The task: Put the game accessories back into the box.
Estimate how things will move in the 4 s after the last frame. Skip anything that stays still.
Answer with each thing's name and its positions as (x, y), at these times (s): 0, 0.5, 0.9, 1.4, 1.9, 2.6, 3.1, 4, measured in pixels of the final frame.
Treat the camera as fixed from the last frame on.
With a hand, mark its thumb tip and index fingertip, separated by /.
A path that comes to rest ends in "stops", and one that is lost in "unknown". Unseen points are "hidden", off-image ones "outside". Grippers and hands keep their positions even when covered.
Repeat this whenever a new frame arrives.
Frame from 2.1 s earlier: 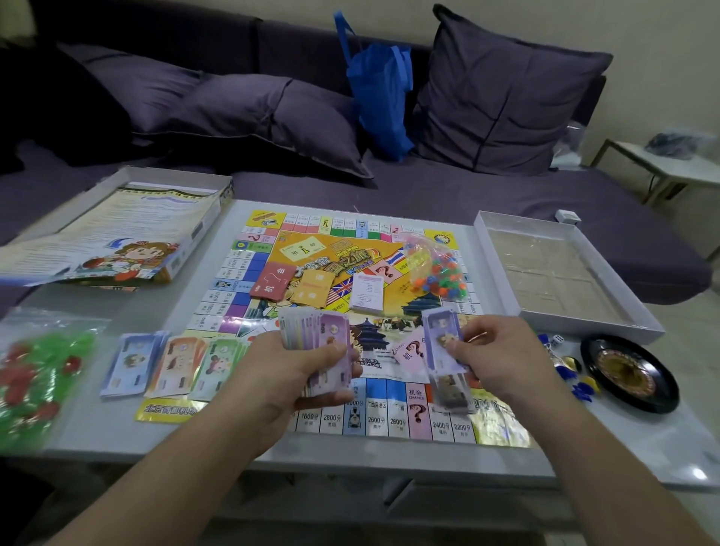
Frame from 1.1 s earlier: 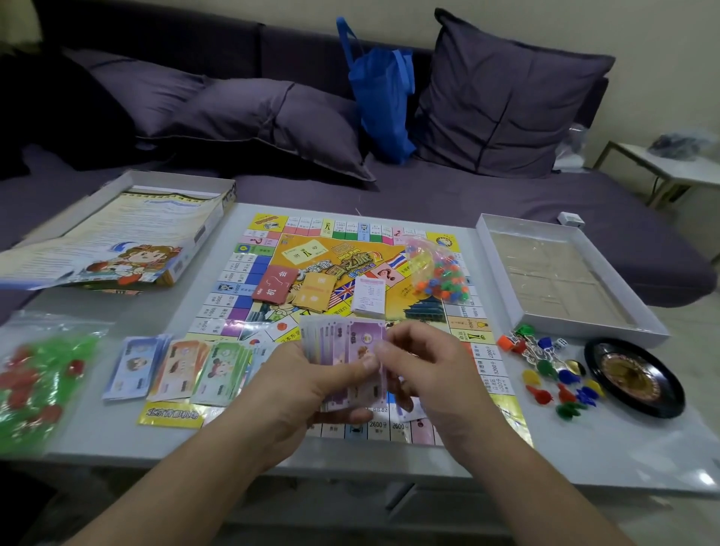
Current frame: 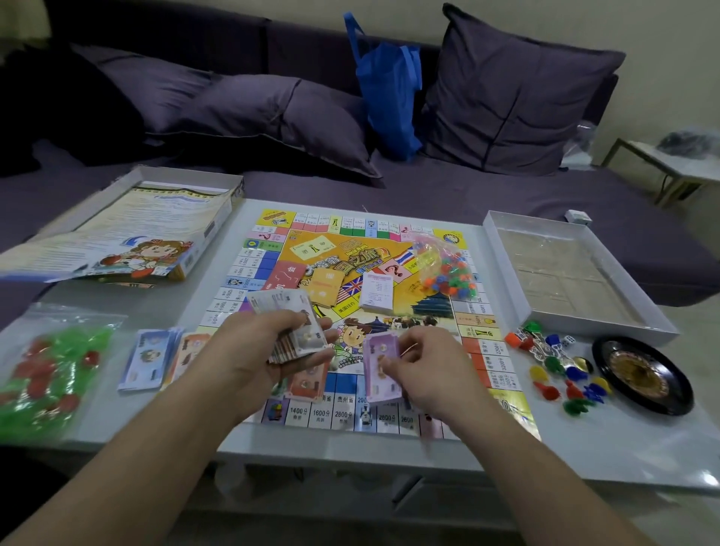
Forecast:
stack of mixed play money: (288, 322) (292, 321) (324, 339) (340, 345) (337, 349) (344, 353) (343, 356) (333, 356)
purple play banknotes: (382, 367) (372, 375) (383, 391) (383, 391) (383, 391) hidden hidden hidden
grey play banknotes: hidden hidden (369, 339) (391, 342) (466, 357) hidden hidden hidden
left hand: (306, 321)/(304, 311) (316, 322)/(310, 310) (367, 340)/(367, 332) (377, 351)/(373, 336) (357, 348)/(363, 339) (373, 350)/(371, 343) (374, 347)/(377, 342) (378, 348)/(374, 348)
right hand: (382, 355)/(389, 353) (382, 347)/(390, 336) (373, 337)/(377, 344) (391, 338)/(389, 343) (465, 351)/(479, 353) (394, 344)/(403, 359) (393, 351)/(391, 354) (383, 350)/(383, 362)

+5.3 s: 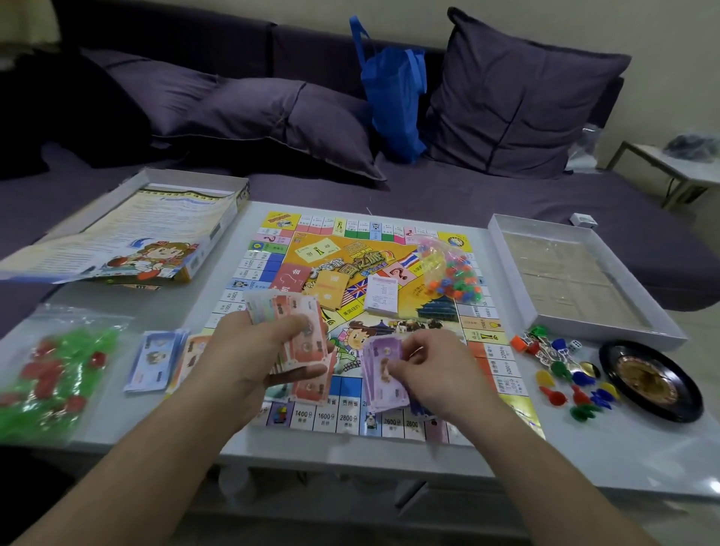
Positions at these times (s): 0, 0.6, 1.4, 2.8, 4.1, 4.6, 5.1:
stack of mixed play money: (290, 326) (296, 332) (309, 342) (243, 342) (201, 325) (233, 335) (232, 334)
purple play banknotes: (384, 371) (379, 383) (383, 387) stops
red play banknotes: hidden hidden (362, 342) (310, 388) stops
teal play banknotes: hidden hidden hidden (280, 341) (274, 370) (272, 380) (269, 390)
left hand: (308, 325)/(300, 319) (315, 327)/(304, 316) (336, 343)/(336, 334) (286, 337)/(284, 330) (216, 318)/(226, 317) (266, 338)/(271, 323) (265, 332)/(269, 324)
right hand: (390, 358)/(398, 363) (372, 407)/(363, 341) (369, 345)/(370, 348) (297, 338)/(303, 343) (282, 361)/(298, 339) (280, 331)/(291, 340) (294, 330)/(296, 335)

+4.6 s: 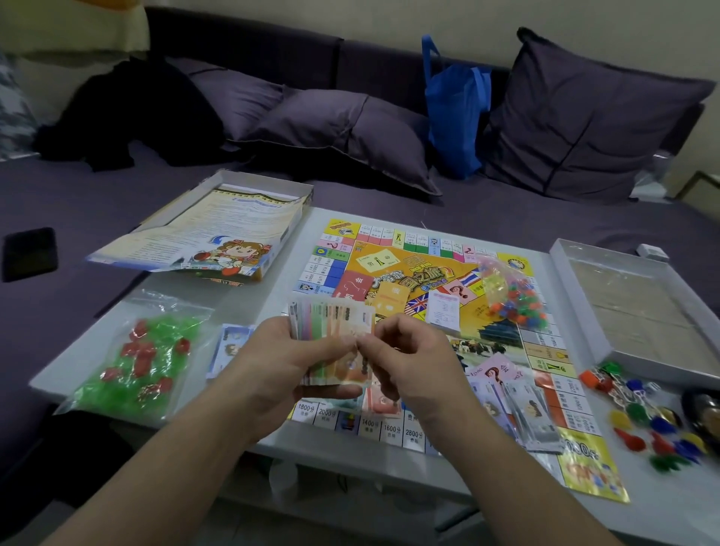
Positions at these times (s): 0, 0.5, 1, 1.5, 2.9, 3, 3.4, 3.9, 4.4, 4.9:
stack of mixed play money: (321, 338) (318, 337) (268, 318) (206, 309) (323, 336) (330, 336) (327, 338) (326, 336) (324, 334) (315, 333)
orange play banknotes: (357, 342) (368, 342) (338, 326) (292, 346) hidden hidden hidden hidden hidden hidden
green play banknotes: hidden hidden hidden hidden (367, 338) (377, 340) (378, 341) (379, 331) (386, 329) (362, 338)
left hand: (353, 345)/(354, 331) (351, 339)/(349, 331) (296, 325)/(296, 322) (235, 307)/(239, 305) (364, 345)/(364, 334) (369, 342)/(368, 332) (365, 341)/(367, 329) (347, 332)/(352, 324) (351, 338)/(351, 327) (344, 341)/(342, 335)
right hand: (362, 339)/(372, 349) (373, 340)/(375, 344) (354, 330)/(353, 340) (308, 335)/(315, 339) (374, 334)/(386, 344) (375, 335)/(388, 343) (377, 335)/(381, 338) (381, 330)/(382, 332) (389, 327)/(385, 321) (380, 331)/(381, 343)

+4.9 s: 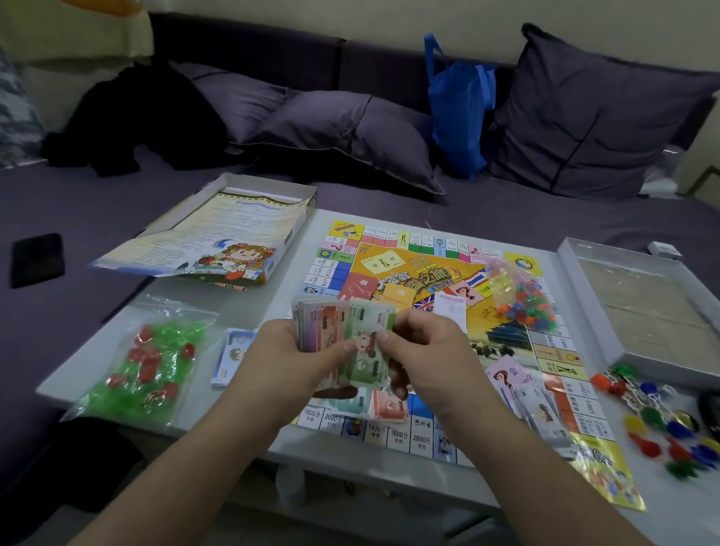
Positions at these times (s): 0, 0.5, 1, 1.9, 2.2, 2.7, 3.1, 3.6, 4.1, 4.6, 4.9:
stack of mixed play money: (319, 338) (275, 321) (314, 335) (310, 339) (315, 343) (344, 355) (353, 352) (380, 348) (393, 350) (388, 345) (389, 342)
green play banknotes: (367, 343) (342, 377) (348, 397) (348, 397) (348, 397) hidden hidden hidden hidden hidden hidden
red play banknotes: hidden hidden hidden (408, 374) (390, 391) (398, 418) stops
purple play banknotes: hidden hidden hidden hidden hidden (394, 359) (427, 357) (481, 357) (534, 364) (517, 356) (495, 351)
left hand: (348, 346)/(346, 339) (294, 325)/(290, 319) (336, 344)/(332, 339) (331, 339)/(325, 338) (338, 344)/(334, 339) (367, 361)/(366, 348) (389, 354)/(386, 342) (406, 341)/(404, 334) (423, 350)/(414, 330) (422, 346)/(411, 327) (423, 350)/(419, 329)
right hand: (385, 336)/(386, 347) (355, 360)/(367, 358) (380, 321)/(381, 334) (410, 361)/(419, 362) (393, 385)/(414, 371) (385, 342)/(392, 356) (403, 342)/(402, 350) (431, 338)/(424, 336) (456, 339)/(450, 340) (452, 337)/(444, 335) (441, 339)/(436, 335)

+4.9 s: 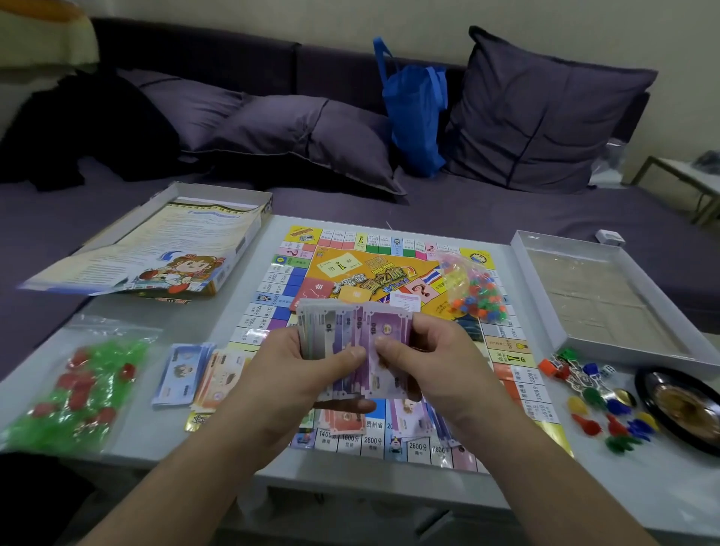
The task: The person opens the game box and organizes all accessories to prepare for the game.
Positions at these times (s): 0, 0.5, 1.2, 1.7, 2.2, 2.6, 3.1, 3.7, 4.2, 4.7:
stack of mixed play money: (327, 347) (342, 351) (338, 351) (347, 361) (344, 359) (354, 367) (359, 370) (358, 365) (353, 361) (349, 363)
purple play banknotes: (385, 351) (396, 360) (406, 402) (430, 426) stops
blue-violet play banknotes: hidden hidden hidden (390, 366) (463, 346) (453, 400) (459, 408) (472, 424) stops
left hand: (360, 352)/(359, 331) (366, 356)/(369, 346) (358, 350)/(354, 337) (381, 373)/(384, 359) (366, 359)/(365, 354) (363, 373)/(366, 363) (393, 385)/(395, 368) (377, 364)/(391, 356) stops
right hand: (381, 339)/(377, 336) (383, 341)/(385, 340) (404, 392)/(408, 365) (386, 353)/(391, 364) (463, 340)/(462, 338) (446, 391)/(459, 382) (397, 364)/(400, 373) (408, 356)/(407, 360) (405, 357)/(397, 346) (404, 354)/(395, 342)

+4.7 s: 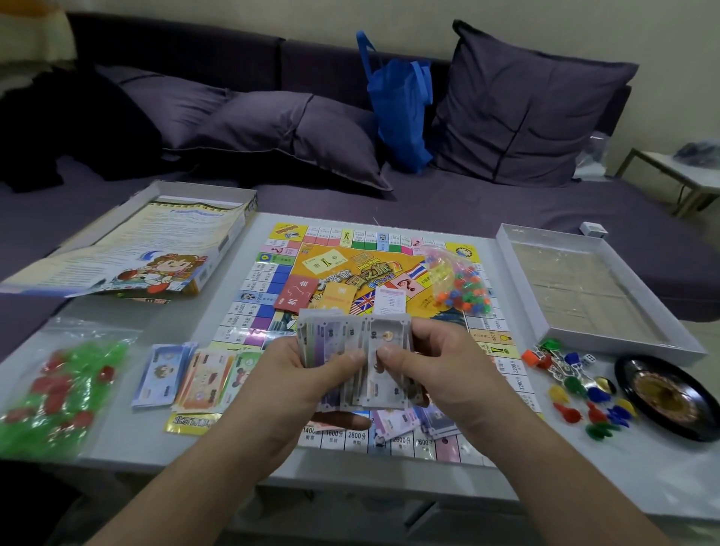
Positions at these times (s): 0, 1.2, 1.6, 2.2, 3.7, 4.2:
stack of mixed play money: (328, 358) (337, 362) stops
grey play banknotes: (385, 360) (481, 377) (468, 397) hidden (479, 426) hidden
blue-violet play banknotes: hidden hidden hidden (391, 369) (435, 419) (435, 419)
left hand: (359, 356)/(369, 347) (352, 356)/(362, 346) (361, 361)/(370, 355) (365, 367)/(374, 352) (352, 371)/(365, 361) (357, 362)/(365, 353)
right hand: (384, 348)/(375, 337) (485, 366)/(491, 371) (468, 371)/(480, 367) (390, 350)/(393, 351) (406, 348)/(413, 348) (385, 353)/(390, 359)

